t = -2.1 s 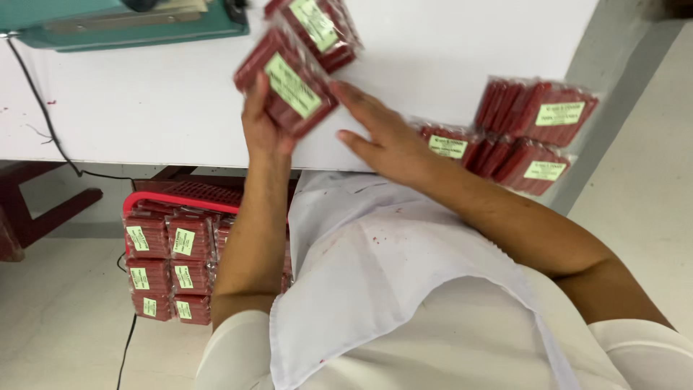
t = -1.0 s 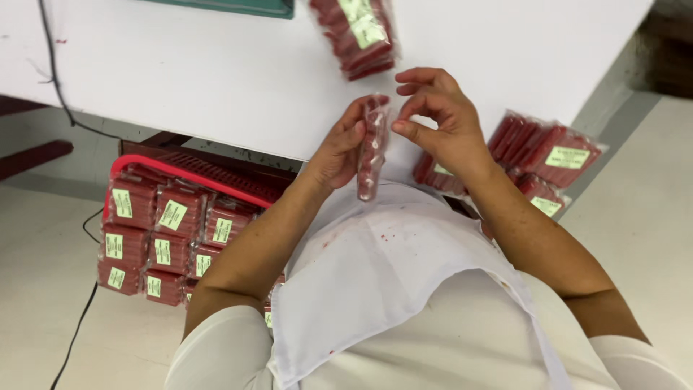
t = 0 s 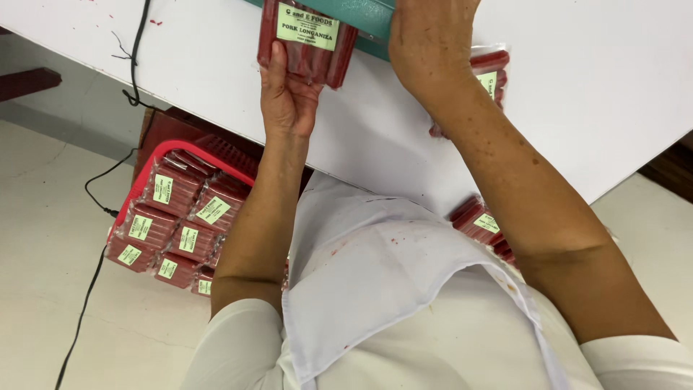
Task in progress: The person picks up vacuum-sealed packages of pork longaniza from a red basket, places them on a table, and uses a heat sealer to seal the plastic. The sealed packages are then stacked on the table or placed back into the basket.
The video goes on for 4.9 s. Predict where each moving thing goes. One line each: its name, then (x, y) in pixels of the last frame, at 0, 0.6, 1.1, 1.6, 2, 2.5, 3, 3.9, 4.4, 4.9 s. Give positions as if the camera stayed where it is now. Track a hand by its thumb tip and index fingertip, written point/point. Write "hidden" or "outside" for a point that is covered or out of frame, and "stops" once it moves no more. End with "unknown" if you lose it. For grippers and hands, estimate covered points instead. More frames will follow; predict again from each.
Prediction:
pork longaniza package: (307, 39) (307, 33) (304, 36) (413, 150) (507, 145) (523, 117) (540, 115) (570, 114) stops
pork longaniza package: (479, 222) (479, 222) (479, 222) (479, 222) (479, 222) (479, 222) (479, 222) (423, 187) (368, 118) (319, 42)
stack of pork longaniza packages: (466, 103) (466, 103) (466, 103) (466, 103) (466, 103) (484, 87) (499, 90) (527, 97) stops
teal heat sealer with black knob: (341, 15) outside outside (325, 6) (325, 6) (325, 6) (325, 6) (325, 6) (325, 6) (342, 8)
left hand: (277, 48)/(277, 30) (272, 42)/(283, 25) (286, 42)/(288, 26) (386, 145)/(385, 104) (477, 123)/(466, 98) (503, 102)/(489, 75) unknown
right hand: (417, 8)/(406, 8) (420, 11)/outside unknown

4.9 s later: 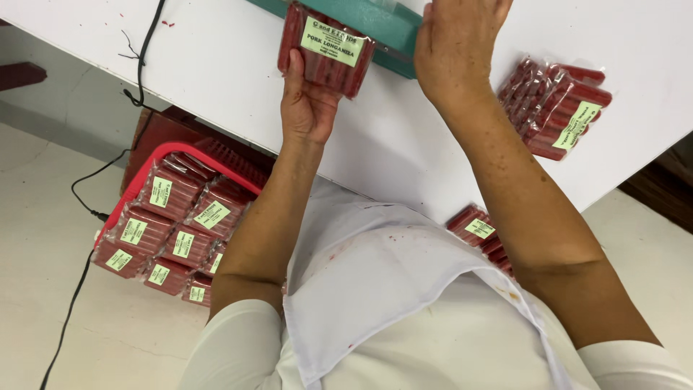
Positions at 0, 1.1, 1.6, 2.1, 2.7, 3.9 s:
pork longaniza package: (326, 51) (318, 51) (367, 128) (444, 150) (440, 133) (440, 133)
pork longaniza package: (474, 227) (474, 227) (474, 227) (474, 227) (471, 209) (323, 46)
teal heat sealer with black knob: (352, 19) (333, 20) (304, 8) (304, 8) (304, 8) hidden
left hand: (294, 53)/(306, 33) (303, 58)/(308, 38) (370, 142)/(369, 105) (460, 155)/(455, 136) (461, 206)/(454, 174) (293, 54)/(293, 31)
right hand: (443, 26)/outside (431, 20)/(430, 19) (460, 124)/(453, 104) (468, 221)/(485, 192) (478, 225)/(495, 208) unknown

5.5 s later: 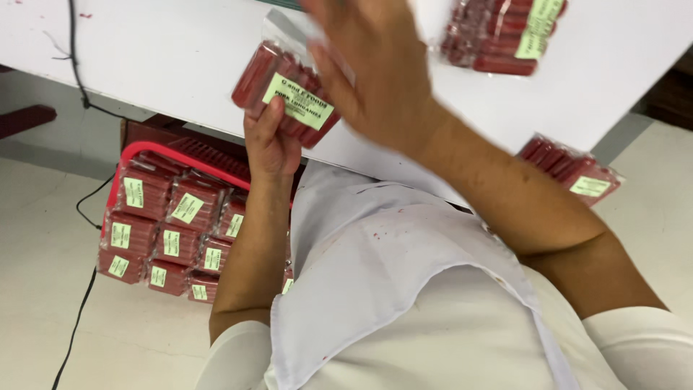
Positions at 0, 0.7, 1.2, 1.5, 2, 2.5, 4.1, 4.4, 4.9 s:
pork longaniza package: (290, 95) (402, 77) (404, 73) (404, 73) (404, 73) (404, 73) (404, 73) (404, 73) hidden
pork longaniza package: (587, 185) (587, 185) (604, 176) (471, 174) (312, 78) (239, 6) (304, 124) (401, 119) (388, 64)
left hand: (280, 101)/(272, 62) (400, 66)/(365, 35) (480, 147)/(480, 112) (467, 143)/(483, 144) (294, 71)/(297, 48) (206, 12)/outside (290, 135)/(290, 89) (396, 126)/(392, 79) (385, 52)/(341, 18)
right hand: (315, 42)/outside (591, 193)/(620, 146) (597, 193)/(623, 175) (505, 166)/(508, 139) outside outside outside/(423, 7) (425, 160)/(434, 99) (595, 195)/(622, 154)

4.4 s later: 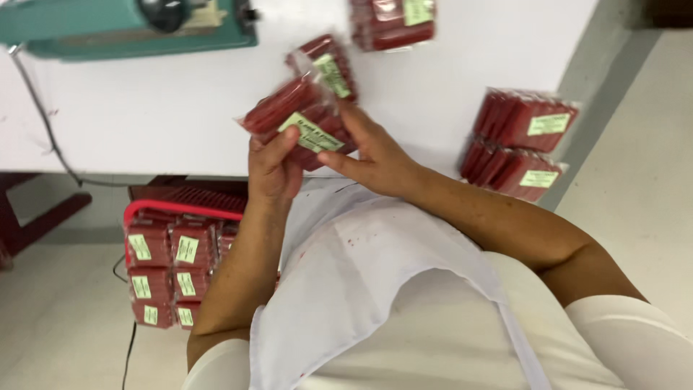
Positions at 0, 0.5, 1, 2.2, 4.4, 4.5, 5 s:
pork longaniza package: (301, 121) (309, 72) (312, 76) (312, 76) (312, 76) (312, 76) hidden
pork longaniza package: (547, 122) (547, 122) (550, 106) (143, 58) (186, 121) (207, 138) (306, 85)
teal heat sealer with black knob: (132, 26) (132, 26) (132, 26) hidden hidden (188, 45) (188, 45)
left hand: (294, 130)/(286, 89) (302, 62)/(249, 46) (417, 118)/(400, 79) (113, 73)/(119, 54) (153, 133)/(165, 94) (190, 139)/(204, 102) (304, 71)/(262, 51)
right hand: (324, 153)/(318, 96) (557, 137)/(569, 88) (547, 128)/(564, 103) unknown

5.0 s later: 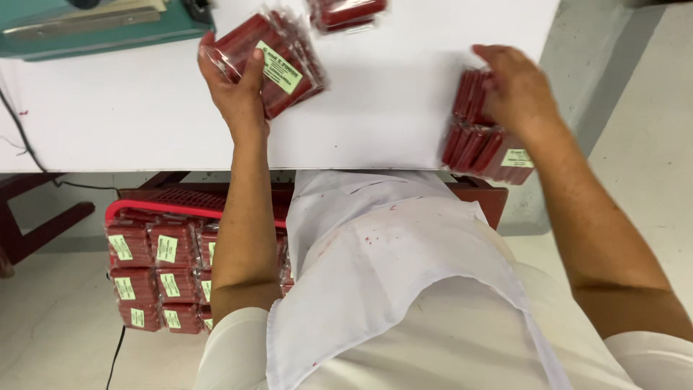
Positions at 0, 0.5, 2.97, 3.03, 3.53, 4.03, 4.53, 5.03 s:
pork longaniza package: (493, 97) (503, 94) (114, 56) (116, 57) (110, 56) (132, 103) (239, 75) (273, 56)
left hand: (260, 53)/(214, 33) (296, 74)/(249, 53) (67, 69)/(89, 51) (68, 70)/(92, 51) (75, 69)/(89, 50) (109, 117)/(107, 82) (224, 70)/(221, 54) (266, 47)/(261, 36)
right hand: (488, 87)/(470, 50) (511, 103)/(519, 83) unknown

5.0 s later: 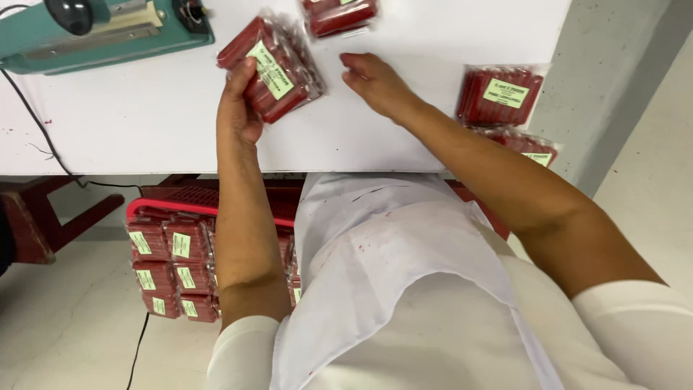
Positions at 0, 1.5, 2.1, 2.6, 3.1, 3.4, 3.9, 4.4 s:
pork longaniza package: hidden (392, 265) (376, 322) (398, 223) (391, 224) (387, 225) (380, 226) (380, 226)
pork longaniza package: hidden (374, 280) (356, 339) (383, 235) (381, 234) stops
pork longaniza package: hidden (354, 299) (339, 366) (367, 252) (368, 248) (369, 246) stops
pork longaniza package: hidden (346, 299) (329, 365) (360, 255) (363, 251) (365, 248) (370, 243) (370, 243)
pork longaniza package: (263, 69) outside outside (320, 367) (337, 182) (322, 147) (380, 227) (380, 227)
left hand: (254, 63)/(252, 50) (344, 261)/(336, 257) (351, 286)/(351, 290) (355, 236)/(359, 211) (367, 105)/(339, 71) (349, 61)/(315, 44) (283, 179)/(250, 187) (264, 228)/(241, 248)
right hand: (344, 76)/(341, 58) (411, 247)/(382, 203) (481, 243)/(457, 201) (424, 248)/(411, 173) (378, 86)/(369, 72) (353, 74)/(346, 53) (540, 127)/(578, 73) (635, 162)/(676, 129)

